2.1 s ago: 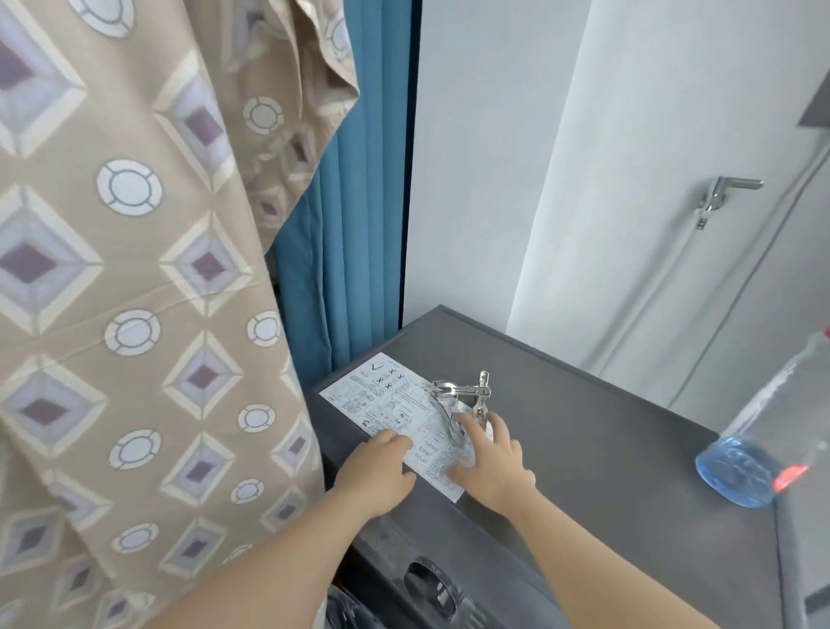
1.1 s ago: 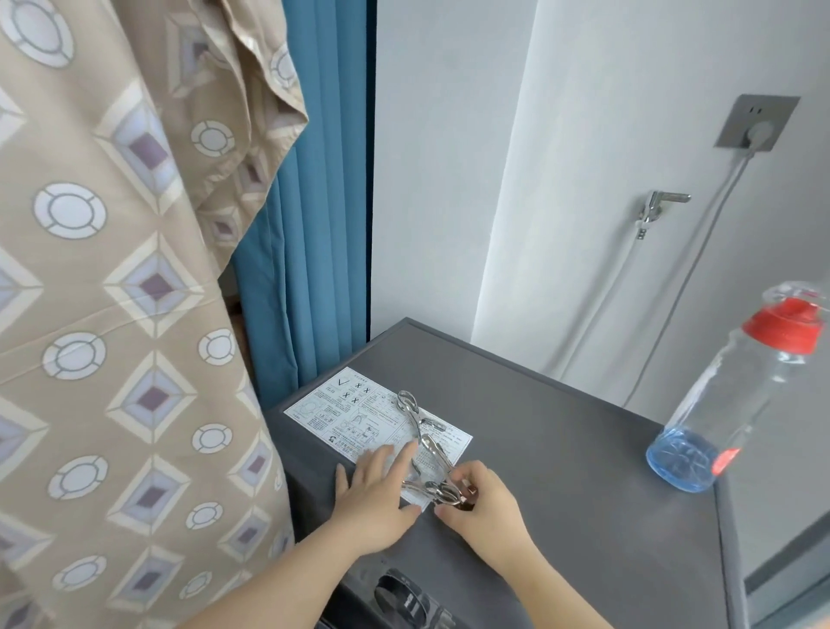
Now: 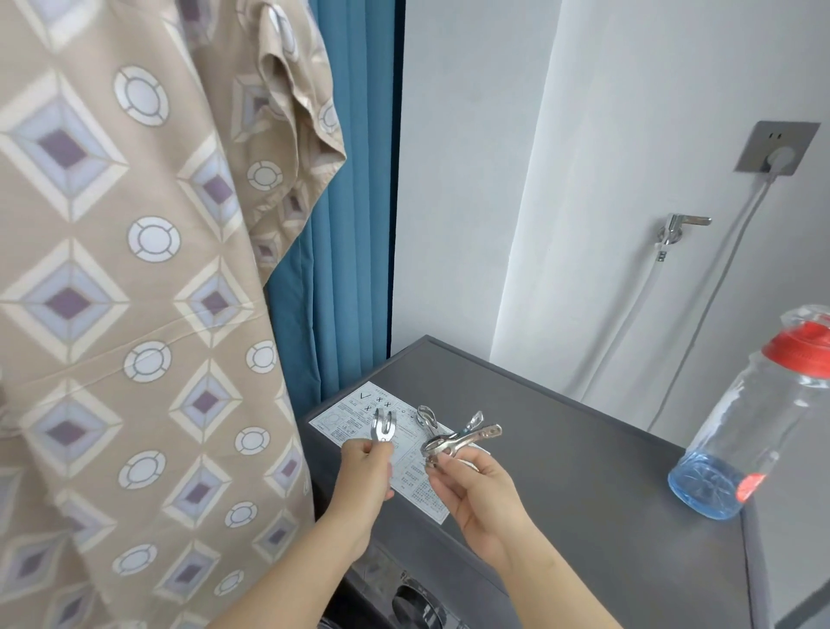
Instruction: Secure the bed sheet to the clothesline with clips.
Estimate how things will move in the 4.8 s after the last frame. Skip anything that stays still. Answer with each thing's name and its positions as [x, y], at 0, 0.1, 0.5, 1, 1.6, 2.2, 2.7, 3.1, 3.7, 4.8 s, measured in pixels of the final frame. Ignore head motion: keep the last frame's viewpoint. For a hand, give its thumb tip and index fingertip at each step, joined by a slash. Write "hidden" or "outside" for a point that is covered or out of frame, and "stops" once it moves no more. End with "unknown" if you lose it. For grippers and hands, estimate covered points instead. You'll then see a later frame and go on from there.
metal clothes clip: [383, 431] [377, 427] [340, 410] [162, 274] outside hidden hidden hidden hidden outside
metal clothes clip: [462, 441] [451, 435] [405, 402] [283, 279] outside hidden outside outside hidden hidden
left hand: [389, 442]/[388, 450] [406, 432]/[398, 442] [373, 410]/[373, 418] [228, 282]/[222, 290] outside unknown
right hand: [434, 460]/[442, 457] [423, 454]/[431, 450] [380, 424]/[382, 427] [318, 221]/[296, 249] outside unknown

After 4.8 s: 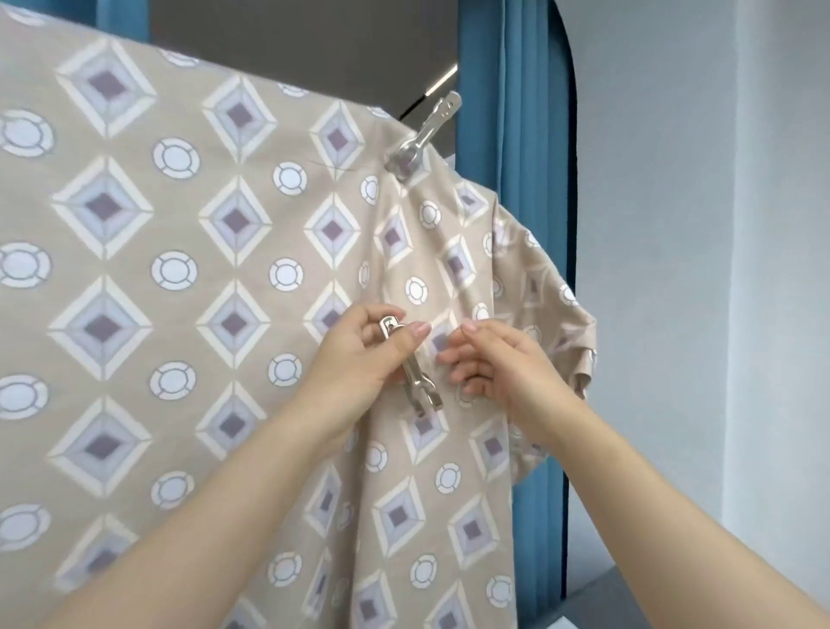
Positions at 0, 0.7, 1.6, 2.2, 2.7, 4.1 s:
metal clothes clip: [411, 367] outside outside outside hidden hidden
left hand: [428, 323]/[410, 315] [584, 624]/[555, 598] outside outside unknown
right hand: [455, 322]/[447, 340] outside outside outside unknown

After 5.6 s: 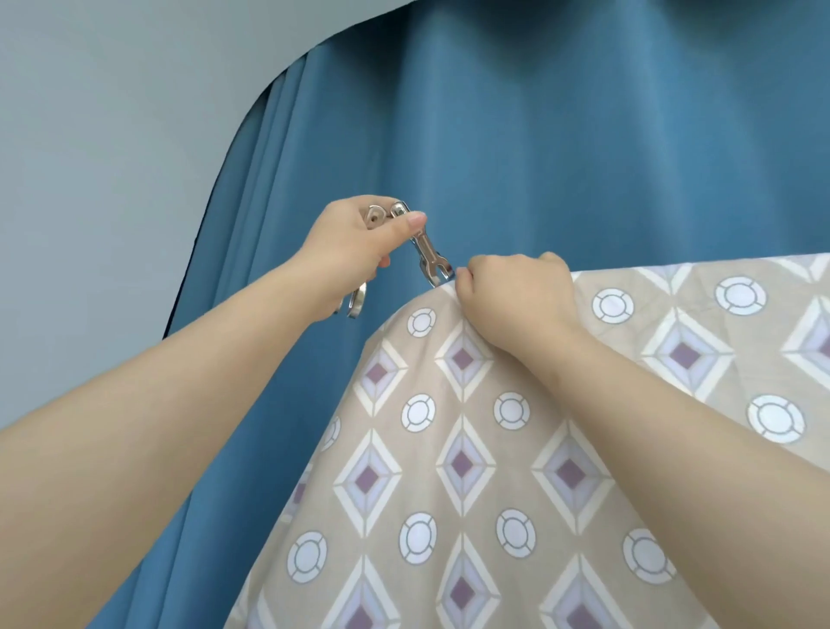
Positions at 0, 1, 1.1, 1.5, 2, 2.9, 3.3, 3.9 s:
metal clothes clip: [362, 259] [349, 257] [352, 261] [357, 257] [377, 240] [375, 317] [371, 289] [386, 289]
metal clothes clip: [421, 245] [403, 247] [404, 249] [413, 253] [427, 245] [441, 281] stops
left hand: [422, 213]/[419, 224] [394, 197]/[402, 209] [396, 201]/[401, 211] [397, 196]/[405, 209] [427, 183]/[425, 201] [380, 203]/[385, 239] [383, 255]/[390, 253] [375, 212]/[387, 250]
right hand: [472, 257]/[487, 296] [483, 256]/[489, 290] [489, 257]/[487, 267] [496, 257]/[492, 266] [499, 255]/[494, 264] [492, 253]/[493, 259] stops

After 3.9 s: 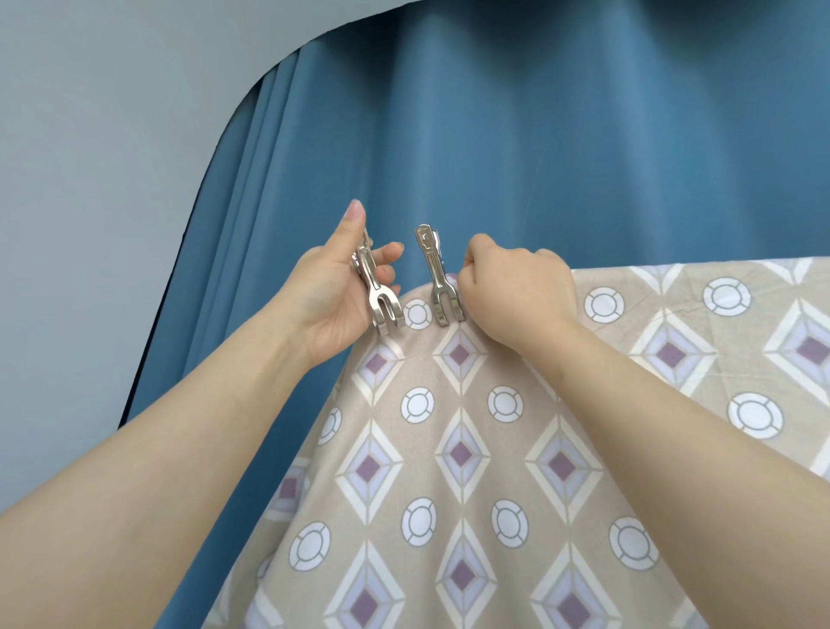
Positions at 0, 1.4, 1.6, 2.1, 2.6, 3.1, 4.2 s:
metal clothes clip: [373, 281] [343, 304] [335, 306] [312, 322] [353, 325] [367, 315] [318, 385]
left hand: [364, 201]/[375, 241] [292, 254]/[310, 285] [277, 258]/[296, 286] [256, 275]/[272, 304] [301, 303]/[333, 326] [320, 276]/[330, 293] [275, 355]/[284, 366]
right hand: [479, 250]/[476, 255] [476, 251]/[475, 256] [479, 252]/[475, 255] [458, 270]/[464, 267] [448, 263]/[457, 256] [373, 313]/[385, 322] [379, 312]/[378, 317]

